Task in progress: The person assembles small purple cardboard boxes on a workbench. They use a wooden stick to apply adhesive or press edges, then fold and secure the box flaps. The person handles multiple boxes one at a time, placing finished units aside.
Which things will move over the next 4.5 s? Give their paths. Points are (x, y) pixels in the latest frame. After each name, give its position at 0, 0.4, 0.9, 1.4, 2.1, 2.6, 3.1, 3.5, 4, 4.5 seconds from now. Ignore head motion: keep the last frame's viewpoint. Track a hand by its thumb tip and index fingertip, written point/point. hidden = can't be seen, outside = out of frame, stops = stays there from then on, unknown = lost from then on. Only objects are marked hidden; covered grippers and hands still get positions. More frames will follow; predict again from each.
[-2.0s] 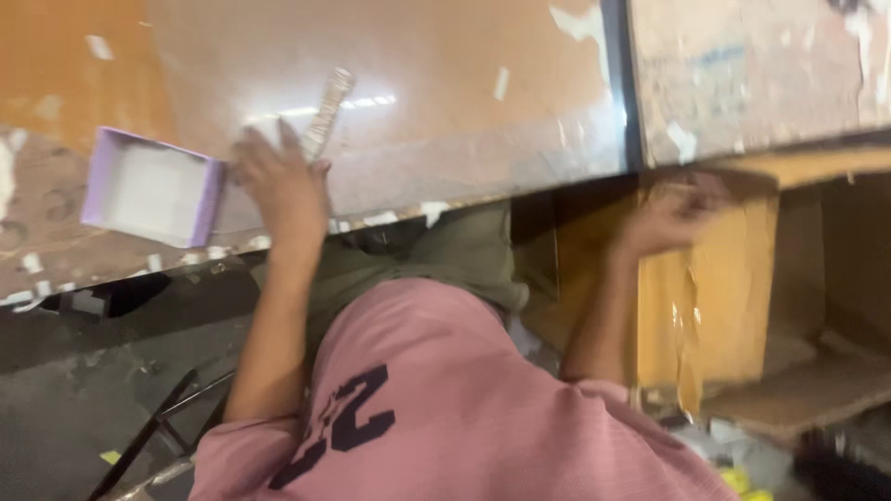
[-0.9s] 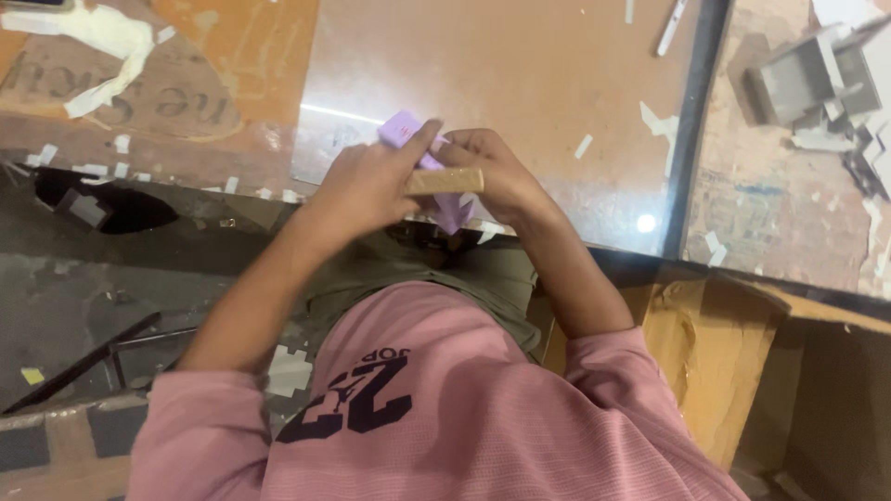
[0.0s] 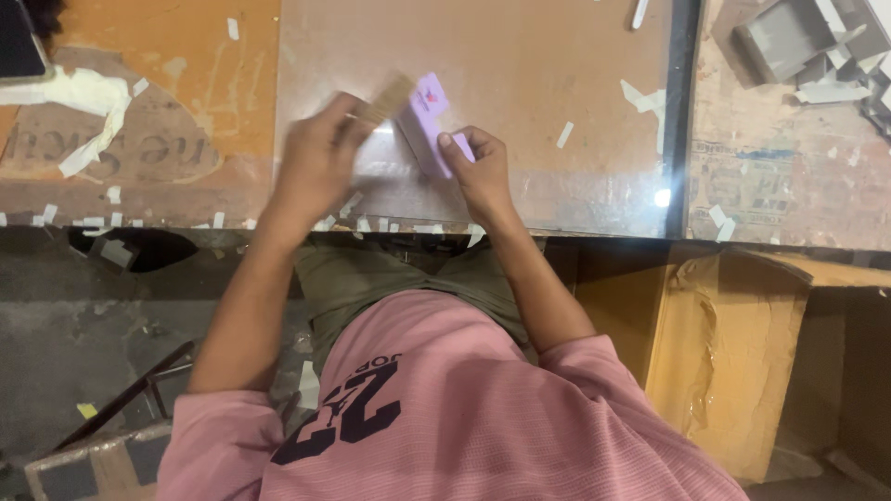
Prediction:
flat wooden stick: (383, 104) (421, 150) (415, 160) (375, 155) (447, 173) (426, 173) (389, 104) (440, 194) (408, 108) (417, 180)
small purple cardboard box: (433, 127) (418, 126) (414, 131) (434, 134) (418, 132) (430, 147) (416, 138) (421, 144) (421, 157) (422, 167)
left hand: (364, 126)/(360, 117) (401, 167)/(421, 134) (389, 179)/(409, 144) (357, 188)/(378, 161) (418, 186)/(445, 158) (392, 183)/(422, 158) (366, 115)/(382, 93) (408, 206)/(439, 176) (389, 125)/(408, 92) (391, 182)/(412, 156)
right hand: (443, 139)/(443, 148) (439, 166)/(433, 141) (430, 175)/(419, 159) (454, 166)/(442, 151) (435, 175)/(423, 176) (431, 203)/(429, 172) (432, 192)/(426, 180) (429, 201)/(423, 193) (429, 205)/(428, 190) (428, 221)/(422, 192)

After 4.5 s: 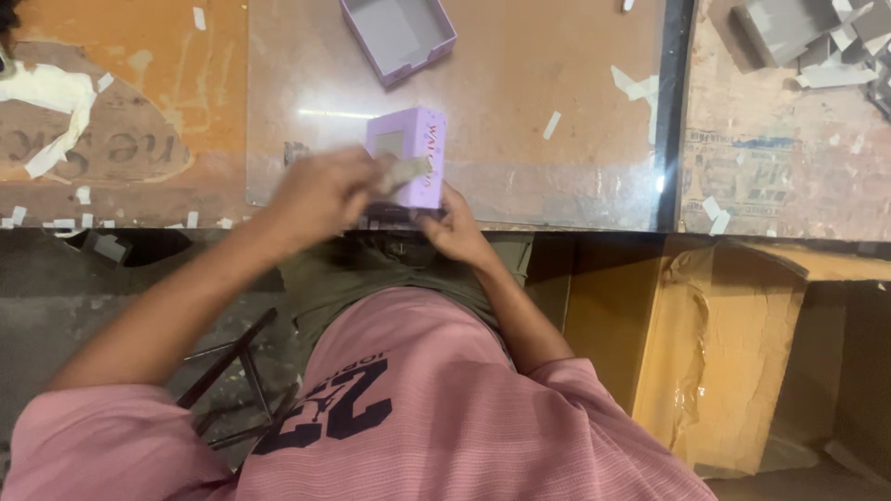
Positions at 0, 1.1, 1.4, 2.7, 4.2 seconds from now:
flat wooden stick: (397, 174) (368, 111) (381, 113) (306, 122) (261, 163)
small purple cardboard box: (406, 159) (393, 160) (404, 165) (367, 160) (323, 161)
left hand: (370, 176)/(391, 150) (354, 131)/(361, 114) (371, 147)/(370, 126) (309, 134)/(308, 130) (296, 161)/(261, 126)
right hand: (415, 215)/(408, 184) (386, 228)/(456, 135) (373, 219)/(449, 152) (376, 224)/(383, 184) (372, 210)/(369, 192)

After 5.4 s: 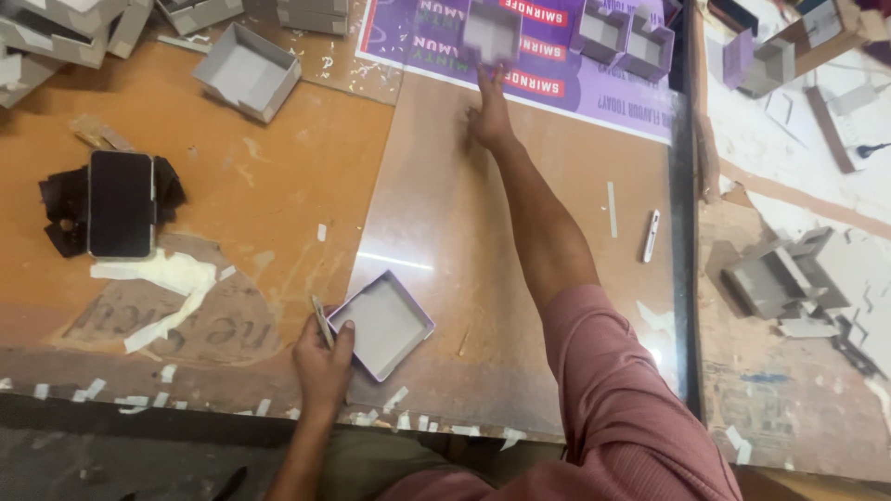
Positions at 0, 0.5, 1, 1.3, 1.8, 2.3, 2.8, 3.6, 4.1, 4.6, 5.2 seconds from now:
flat wooden stick: (323, 323) (325, 313) (407, 324) (466, 388) (459, 380) (431, 351) (454, 384) (424, 346) (434, 342) (417, 314) (444, 336)
small purple cardboard box: (380, 326) (385, 313) (437, 334) (434, 342) (436, 344) (437, 338) (428, 349) (422, 351) (431, 352) (441, 344) (443, 346)
left hand: (347, 323)/(339, 311) (351, 313)/(339, 315) (399, 332)/(396, 314) (449, 400)/(460, 376) (436, 385)/(466, 357) (421, 378)/(428, 338) (413, 394)/(452, 363) (409, 362)/(426, 336) (411, 372)/(439, 338) (394, 330)/(412, 304) (420, 356)/(442, 327)
right hand: (454, 94)/(463, 25) (370, 384)/(369, 344) (456, 365)/(446, 350) (454, 385)/(441, 376) (452, 390)/(436, 372) (447, 393)/(438, 363) (452, 389)/(436, 378) (449, 394)/(441, 379) (444, 392)/(432, 374) (456, 389)/(445, 370) (450, 386)/(439, 369)

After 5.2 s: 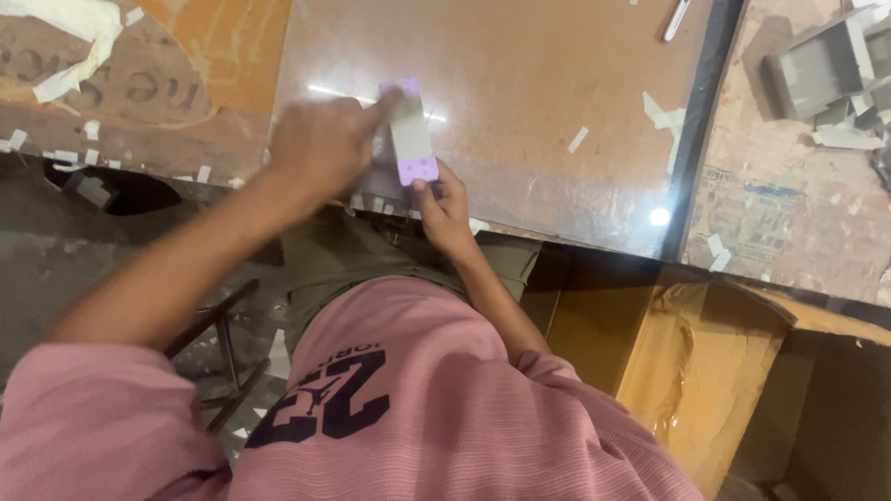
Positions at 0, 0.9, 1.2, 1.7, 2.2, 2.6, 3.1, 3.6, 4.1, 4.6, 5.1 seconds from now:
flat wooden stick: (398, 106) (431, 164) (418, 98) (406, 124) (407, 143) (421, 162) (389, 111) (417, 147) (371, 78) (420, 49) (365, 160)
small purple cardboard box: (409, 135) (406, 121) (411, 130) (400, 125) (395, 131) (396, 127) (419, 118) (415, 141) (429, 138) (434, 132) (435, 123)
left hand: (370, 127)/(395, 94) (408, 169)/(432, 147) (399, 110)/(415, 86) (402, 133)/(403, 107) (383, 155)/(410, 130) (400, 163)/(420, 135) (377, 121)/(390, 93) (405, 161)/(426, 131) (362, 87)/(363, 81) (448, 73)/(467, 78) (368, 162)/(387, 157)
right hand: (415, 178)/(406, 163) (415, 167)/(406, 163) (415, 161)/(404, 148) (406, 186)/(398, 166) (410, 174)/(401, 160) (415, 171)/(407, 157) (418, 182)/(414, 156) (427, 183)/(421, 165) (488, 163)/(521, 133) (411, 172)/(493, 119) (415, 173)/(485, 126)

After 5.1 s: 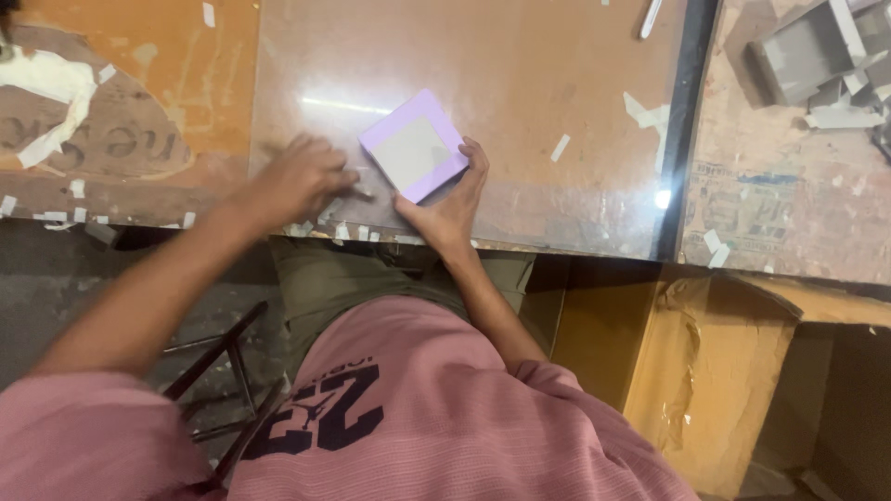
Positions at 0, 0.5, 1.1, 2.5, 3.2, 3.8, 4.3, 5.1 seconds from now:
flat wooden stick: (348, 188) (433, 100) (398, 206) (411, 89) (449, 161) (319, 99) (282, 118) (282, 118)
small purple cardboard box: (414, 146) (422, 154) (410, 151) (428, 146) (406, 143) (409, 162) (416, 159) (419, 164)
left hand: (351, 189)/(369, 183) (419, 125)/(426, 109) (385, 213)/(399, 200) (392, 110)/(403, 75) (436, 183)/(444, 147) (320, 115)/(307, 81) (391, 165)/(381, 114) (378, 180)/(387, 152)
right hand: (400, 194)/(466, 143) (388, 197)/(474, 140) (387, 201)/(476, 131) (438, 172)/(444, 138) (418, 165)/(450, 131) (451, 173)/(448, 123) (452, 154)/(447, 119) (453, 167)/(450, 130)

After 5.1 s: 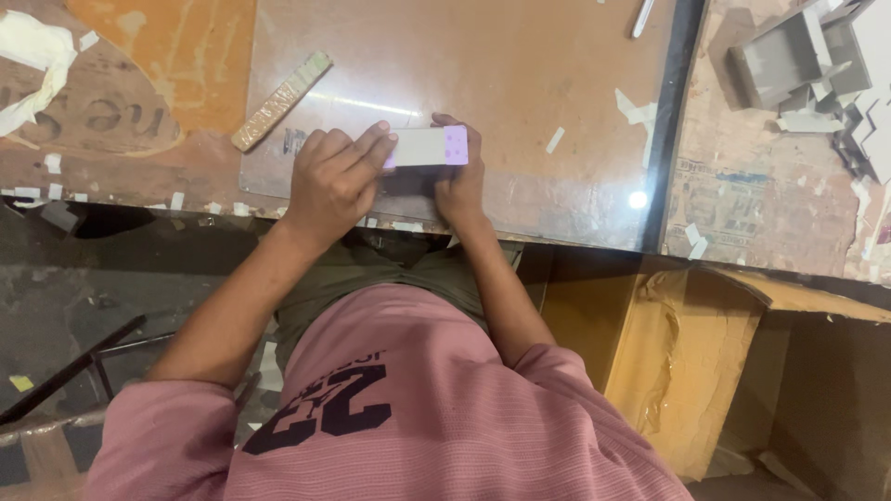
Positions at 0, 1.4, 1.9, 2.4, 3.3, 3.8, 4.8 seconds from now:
right hand: (449, 156)/(448, 119) (441, 164)/(453, 121) (437, 160)/(452, 120) (442, 158)/(451, 121) (433, 163)/(458, 124) (429, 166)/(457, 121) (444, 171)/(448, 137)

